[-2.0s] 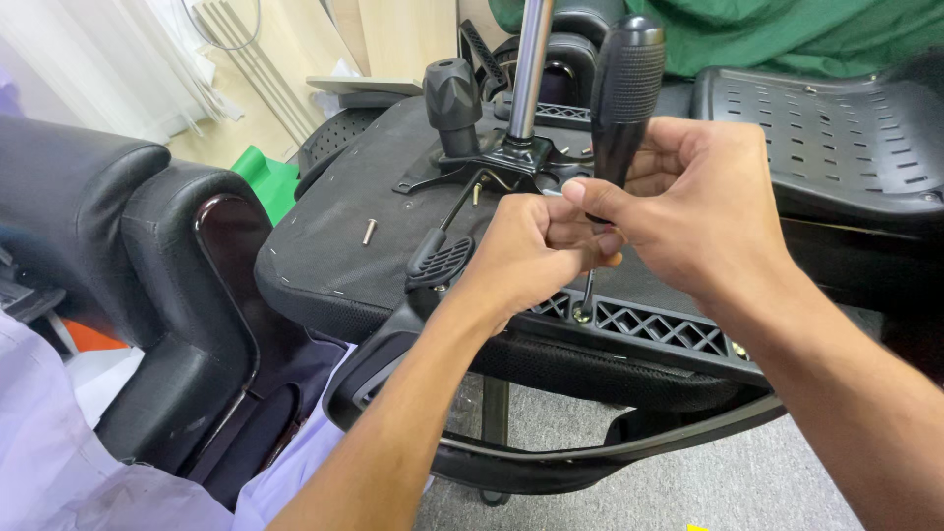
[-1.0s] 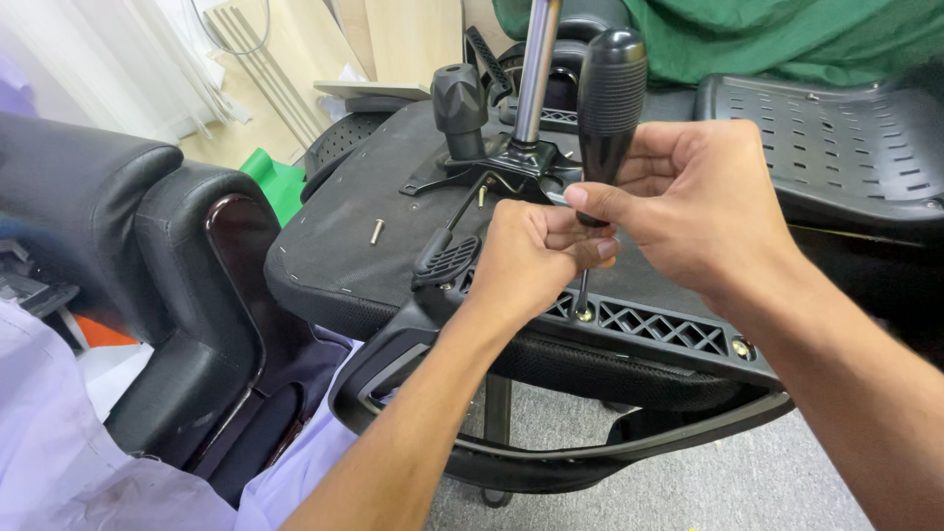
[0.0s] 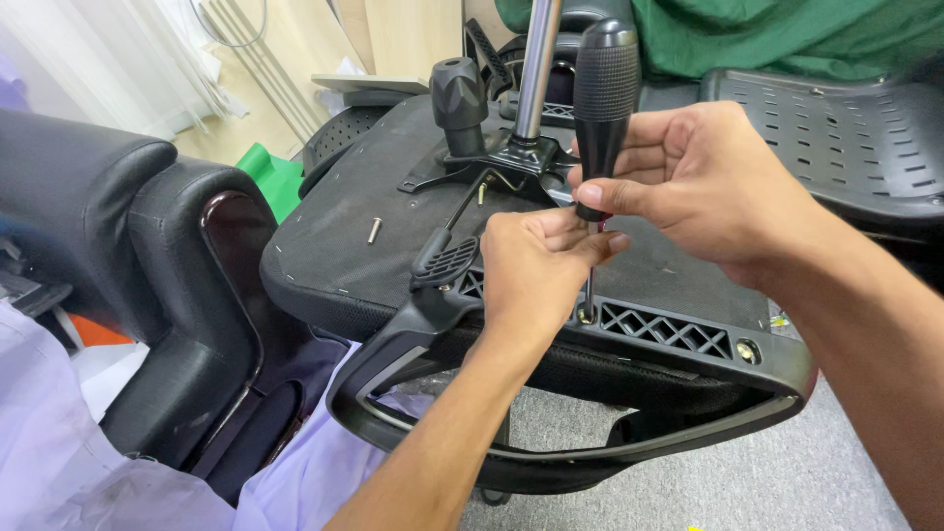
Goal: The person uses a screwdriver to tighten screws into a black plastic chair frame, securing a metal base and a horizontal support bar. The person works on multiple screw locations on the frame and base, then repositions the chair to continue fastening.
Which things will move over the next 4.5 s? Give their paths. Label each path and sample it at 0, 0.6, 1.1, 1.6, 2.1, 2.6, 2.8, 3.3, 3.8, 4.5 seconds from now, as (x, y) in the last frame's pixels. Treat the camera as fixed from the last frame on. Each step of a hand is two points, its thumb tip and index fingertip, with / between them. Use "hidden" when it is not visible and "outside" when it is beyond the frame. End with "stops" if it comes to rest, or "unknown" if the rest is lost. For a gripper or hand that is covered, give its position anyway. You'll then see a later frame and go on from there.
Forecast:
black-handled screwdriver: (599, 159) (622, 163) (611, 159) (612, 154) (616, 161) (599, 158) (599, 168) (624, 163) (610, 162) (616, 157)
left hand: (614, 242)/(613, 227) (605, 250)/(618, 232) (608, 246)/(599, 229) (608, 243)/(608, 234) (616, 252)/(606, 241) (623, 249)/(615, 237) (632, 259)/(611, 244) (609, 246)/(621, 247) (622, 246)/(612, 234) (610, 243)/(613, 244)
right hand: (585, 195)/(573, 170) (586, 198)/(595, 177) (599, 196)/(577, 158) (583, 201)/(590, 176) (601, 207)/(580, 177) (592, 201)/(568, 167) (605, 216)/(560, 176) (579, 183)/(592, 172) (603, 197)/(567, 155) (577, 180)/(583, 155)

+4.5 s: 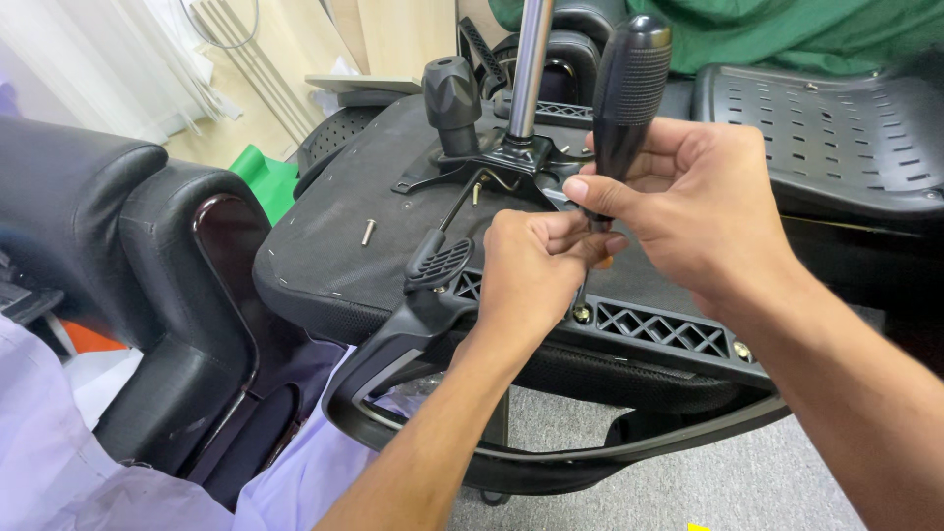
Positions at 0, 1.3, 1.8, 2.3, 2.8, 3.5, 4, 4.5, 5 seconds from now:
left hand: (607, 245)/(610, 245) (608, 237)/(614, 226) (614, 245)/(619, 234) (610, 237)/(614, 217) (616, 244)/(631, 226) (627, 245)/(612, 254) (612, 234)/(621, 234) (623, 247)/(618, 247) (613, 246)/(621, 253)
right hand: (574, 183)/(579, 158) (586, 191)/(562, 167) (569, 196)/(574, 181) (604, 192)/(578, 166) (578, 172)/(595, 159) (594, 193)/(567, 140) (584, 189)/(599, 160) (613, 196)/(584, 171) (565, 170)/(580, 159)

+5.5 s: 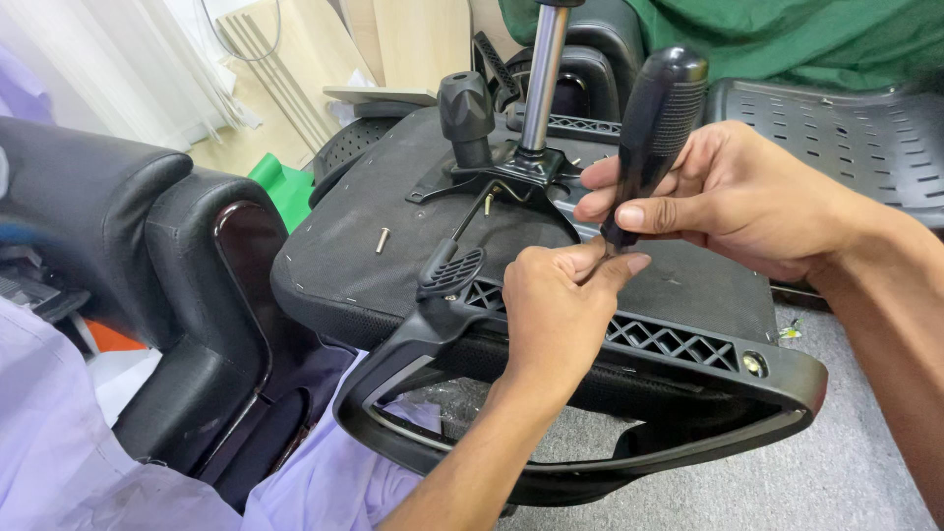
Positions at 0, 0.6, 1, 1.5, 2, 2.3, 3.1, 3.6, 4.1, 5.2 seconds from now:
black-handled screwdriver: (637, 180) (623, 178) (617, 183) (615, 177) (595, 158) (589, 163) (576, 167) (571, 168) (573, 167) (586, 163)
brass screw: (595, 324) (597, 325) (594, 322) (591, 321) (591, 325) (591, 325) (592, 323) hidden hidden (603, 259)
left hand: (637, 261)/(628, 269) (625, 256)/(630, 258) (622, 266)/(629, 261) (618, 260)/(612, 265) (597, 237)/(606, 230) (589, 234)/(590, 227) (583, 233)/(584, 212) (581, 230)/(581, 212) (581, 232)/(584, 211) (597, 226)/(600, 215)
right hand: (632, 215)/(598, 190) (583, 202)/(588, 179) (602, 223)/(559, 180) (586, 209)/(601, 187) (596, 218)/(584, 165) (604, 259)/(595, 250) (606, 322)/(608, 320) (599, 321)/(609, 324) (589, 323)/(617, 323) (642, 232)/(639, 220)

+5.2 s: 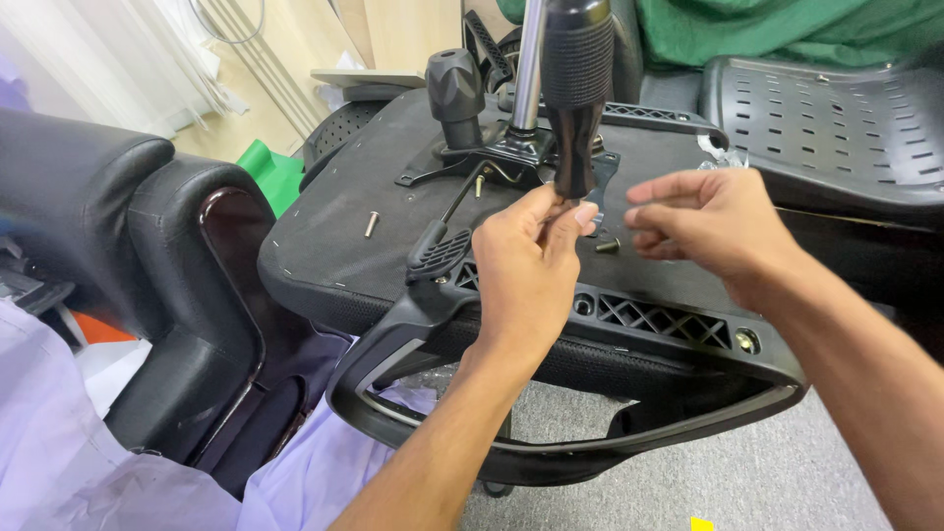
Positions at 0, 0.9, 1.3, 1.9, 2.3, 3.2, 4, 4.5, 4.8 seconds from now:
black-handled screwdriver: (574, 145) (747, 152) (734, 164) (688, 173) (719, 193) (768, 200) (757, 209) (750, 206) (744, 209)
brass screw: (746, 342) (746, 342) (746, 342) (746, 342) (746, 342) (746, 342) (708, 372) stops
left hand: (585, 209)/(588, 198) (725, 393)/(673, 289) (684, 403)/(649, 319) (708, 324)/(667, 281) (680, 310)/(672, 299) (706, 312)/(717, 305) (720, 321)/(732, 305) (710, 314)/(725, 312) (707, 309)/(718, 308)
right hand: (632, 215)/(629, 203) (715, 162)/(713, 150) (704, 175)/(704, 160) (659, 195)/(663, 172) (678, 208)/(681, 183) (736, 219)/(739, 192) (710, 253)/(726, 228) (712, 239)/(721, 212) (707, 242)/(714, 211)

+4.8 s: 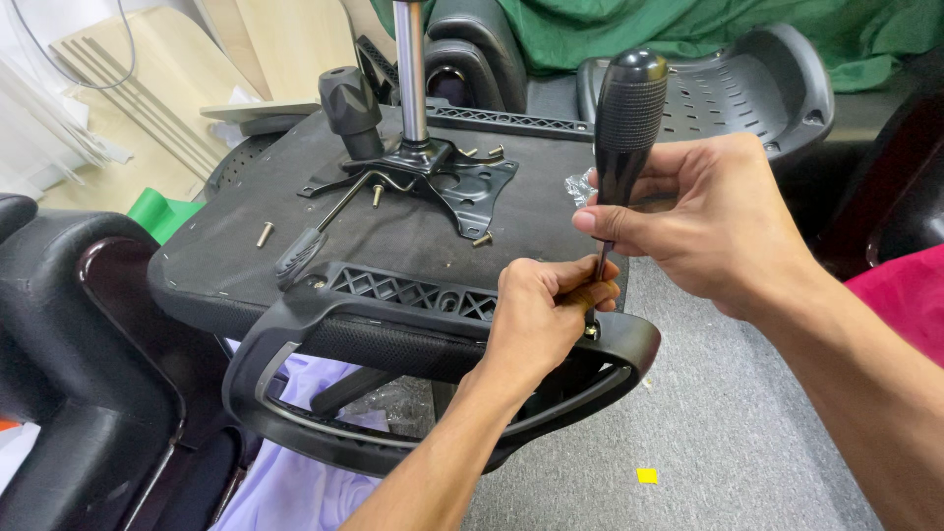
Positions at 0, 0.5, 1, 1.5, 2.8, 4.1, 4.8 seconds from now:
black-handled screwdriver: (615, 186) (622, 184) (622, 192) (634, 192) (623, 178) (605, 188) (608, 190)
left hand: (605, 281)/(615, 279) (613, 284)/(617, 278) (608, 295)/(622, 292) (604, 302)/(622, 289) (619, 276)/(627, 273) (602, 282)/(616, 265) (606, 281)/(614, 264)
right hand: (583, 218)/(587, 191) (579, 205)/(587, 172) (567, 146)/(593, 196) (572, 158)/(597, 208) (577, 203)/(605, 194) (582, 218)/(587, 196) (580, 230)/(590, 195)

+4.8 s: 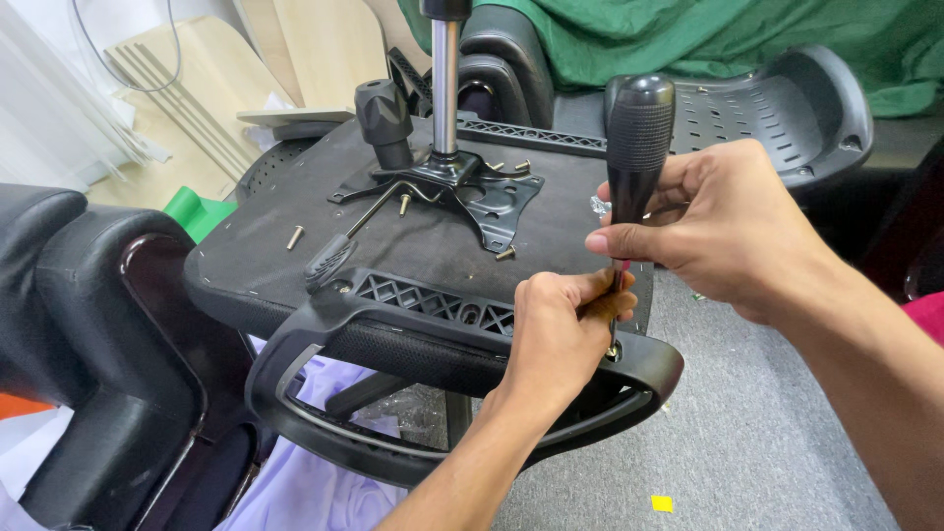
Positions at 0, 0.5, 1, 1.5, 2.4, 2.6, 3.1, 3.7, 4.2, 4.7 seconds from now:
black-handled screwdriver: (628, 207) (609, 207) (644, 197) (640, 204) (635, 209) (635, 204) (624, 204) (625, 205) (615, 202) (624, 208)
left hand: (622, 296)/(631, 279) (629, 284)/(632, 277) (637, 275)/(652, 276) (638, 290)/(644, 293) (627, 305)/(644, 302) (625, 300)/(640, 297) (638, 294)/(636, 293) (623, 288)/(633, 278) stops
right hand: (599, 245)/(610, 211) (586, 234)/(588, 217) (611, 217)/(622, 186) (601, 236)/(617, 220) (597, 250)/(637, 235) (603, 240)/(617, 221) (610, 242)/(585, 210) (594, 235)/(600, 208) (589, 233)/(579, 203) (612, 249)/(608, 219)

